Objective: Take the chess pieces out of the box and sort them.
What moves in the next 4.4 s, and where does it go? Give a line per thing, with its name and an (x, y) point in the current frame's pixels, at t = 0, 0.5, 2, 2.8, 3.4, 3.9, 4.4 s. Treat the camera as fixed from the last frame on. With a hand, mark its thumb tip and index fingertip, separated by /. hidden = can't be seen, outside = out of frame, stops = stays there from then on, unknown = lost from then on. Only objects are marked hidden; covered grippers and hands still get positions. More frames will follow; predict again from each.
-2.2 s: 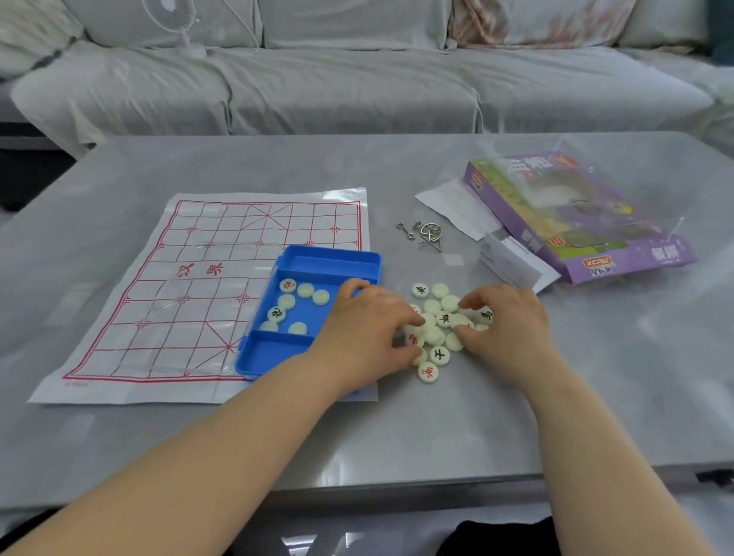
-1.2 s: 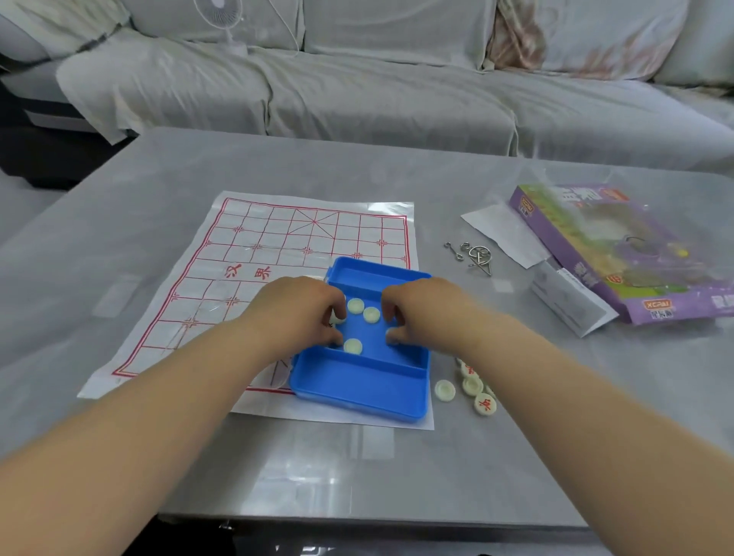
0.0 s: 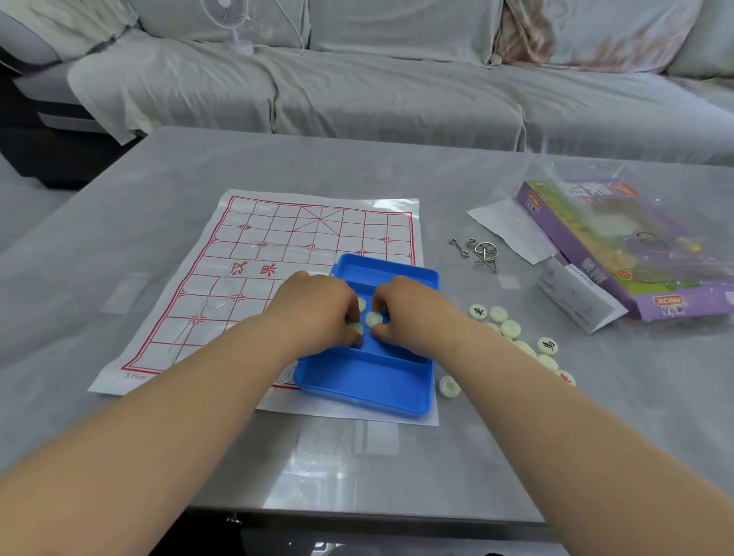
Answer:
left hand: (369, 327)/(358, 318) (343, 310)/(336, 289) (334, 306)/(334, 286) (319, 312)/(322, 289) (321, 310)/(323, 287) (345, 296)/(344, 269) (368, 291)/(358, 279)
right hand: (367, 316)/(371, 304) (386, 316)/(374, 303) (406, 311)/(389, 297) (345, 314)/(345, 289) (354, 320)/(357, 307) (422, 297)/(418, 287) (500, 331)/(501, 307)

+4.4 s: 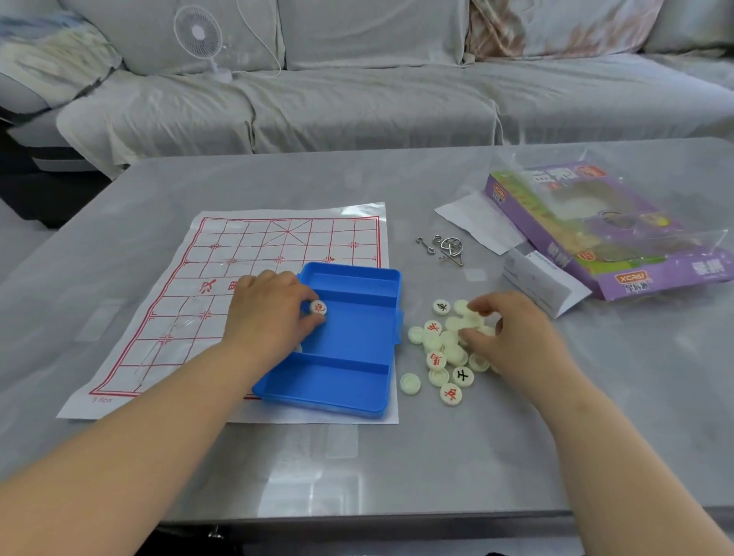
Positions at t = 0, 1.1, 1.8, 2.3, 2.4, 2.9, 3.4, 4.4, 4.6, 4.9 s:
round chess piece with black 炮: (288, 334) (288, 334) (288, 334) (311, 338) (312, 337) (315, 326) (445, 373) stops
round chess piece with red 炮: (318, 307) hidden hidden hidden (429, 394) stops
left hand: (329, 297)/(320, 286) (285, 347)/(268, 312) (271, 371)/(262, 355) (315, 313)/(306, 289) (322, 314)/(313, 286) (328, 313)/(329, 303) (459, 368)/(453, 340) (334, 319)/(335, 310) (419, 343)/(423, 338) (465, 349)/(464, 326)
right hand: (460, 324)/(462, 301) (355, 319)/(343, 297) (295, 332)/(303, 322) (337, 308)/(328, 299) (360, 292)/(351, 279) (462, 335)/(453, 320) (467, 334)/(455, 322) (442, 337)/(430, 329) (456, 318)/(445, 312) (487, 319)/(475, 312)

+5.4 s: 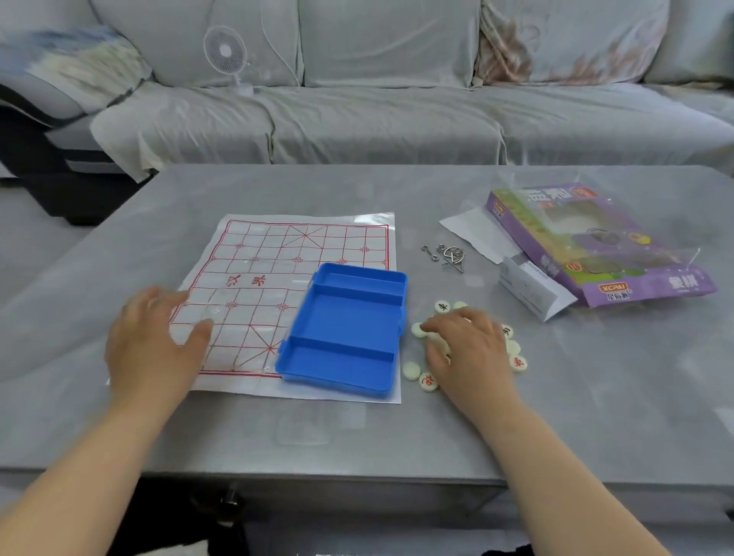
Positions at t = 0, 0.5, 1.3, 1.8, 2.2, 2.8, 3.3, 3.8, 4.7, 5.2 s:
blue plastic box with clear lid: (347, 328) (348, 327) (236, 277) (167, 284) (153, 259) stops
round chess piece with black 炮: (438, 363) (438, 363) (438, 363) (438, 363) (438, 363) (438, 363) (438, 363) (438, 363) (440, 362) (489, 399)
left hand: (205, 321)/(187, 296) (201, 315)/(170, 292) (159, 328)/(139, 268) (128, 327)/(121, 295) (130, 288)/(115, 262) (227, 318)/(228, 286) (227, 315)/(213, 280) (221, 313)/(219, 282) (349, 364)/(347, 323) (446, 388)/(437, 341)
right hand: (430, 338)/(421, 326) (385, 322)/(398, 300) (277, 259)/(276, 234) (183, 287)/(198, 264) (207, 305)/(227, 272) (310, 290)/(318, 263) (228, 261)/(235, 237) (387, 233)/(392, 211) (431, 361)/(433, 340) (482, 395)/(473, 375)

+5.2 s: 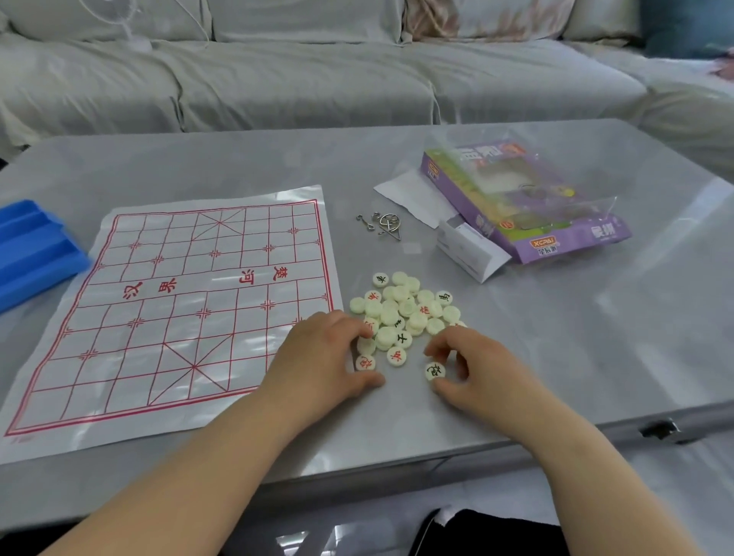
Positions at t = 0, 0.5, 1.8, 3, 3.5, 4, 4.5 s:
round chess piece with black 炮: (435, 371) hidden (444, 384) stops
round chess piece with red 炮: (365, 363) (348, 336) (357, 251) stops
round chess piece with black 象: hidden hidden hidden (398, 316) (406, 365) (408, 364) (408, 358)
round chess piece with red character: hidden (371, 327) (371, 327) (354, 322) (357, 313) (359, 342) (341, 287)
left hand: (391, 366)/(379, 317) (357, 336)/(367, 309) (371, 292)/(376, 287) (371, 328)/(367, 298) (351, 296)/(361, 284) (357, 320)/(367, 315) (351, 287)/(354, 268)
right hand: (427, 368)/(417, 349) (410, 344)/(407, 323) (450, 328)/(439, 321) (394, 309)/(396, 300) (398, 344)/(386, 342) (392, 358)/(383, 336) (389, 351)/(378, 329)

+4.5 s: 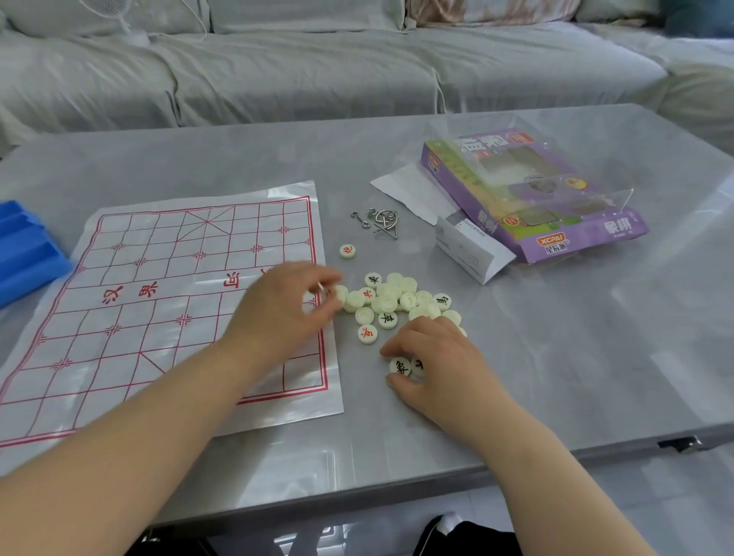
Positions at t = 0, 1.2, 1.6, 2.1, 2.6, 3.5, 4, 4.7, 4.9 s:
round chess piece with red character: (327, 291) hidden (329, 241) stops
round chess piece with red character: (337, 303) (337, 303) (338, 304) (333, 308) (332, 254) stops
round chess piece with red 兵: (367, 334) (367, 334) (367, 334) (367, 334) (367, 334) (376, 331) (381, 324) (326, 257) (331, 260)
round chess piece with red character: (452, 318) (450, 320) (455, 335) (455, 335) (457, 335) (460, 335) (441, 294) (389, 253) (388, 252)
left hand: (338, 290)/(343, 269) (334, 257)/(343, 235) (350, 300)/(351, 270) (341, 307)/(345, 291) (330, 248)/(335, 242) (378, 332)/(374, 326) (402, 335)/(386, 314) (328, 245)/(329, 237) (331, 250)/(331, 245)
right hand: (380, 360)/(368, 336) (449, 328)/(440, 315) (464, 306)/(455, 300) (452, 306)/(441, 302) (437, 305)/(426, 299) (454, 332)/(444, 319) (434, 298)/(423, 281) (387, 249)/(380, 241) (385, 252)/(381, 237)

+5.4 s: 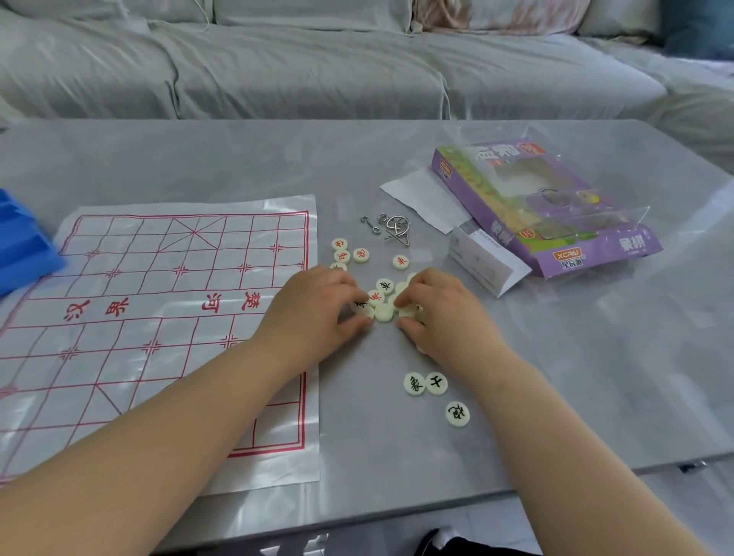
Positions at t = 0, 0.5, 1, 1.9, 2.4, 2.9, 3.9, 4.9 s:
round chess piece with black 卒: (361, 305) (360, 291) (358, 413) (357, 353) stops
round chess piece with red character: (406, 310) (430, 300) (400, 399) (370, 263) stops
round chess piece with red character: hidden hidden hidden hidden hidden (441, 332) (480, 344) (416, 263)
left hand: (374, 310)/(370, 284) (365, 279)/(362, 276) (363, 431)/(358, 430) (361, 357)/(367, 337) (348, 345)/(356, 334) (369, 311)/(376, 295) (402, 306)/(403, 293) (350, 303)/(352, 260)
right hand: (396, 308)/(390, 293) (425, 290)/(414, 297) (400, 389)/(395, 391) (373, 249)/(360, 248) (441, 316)/(428, 302) (436, 327)/(429, 311) (479, 335)/(477, 334) (389, 308)/(383, 293)

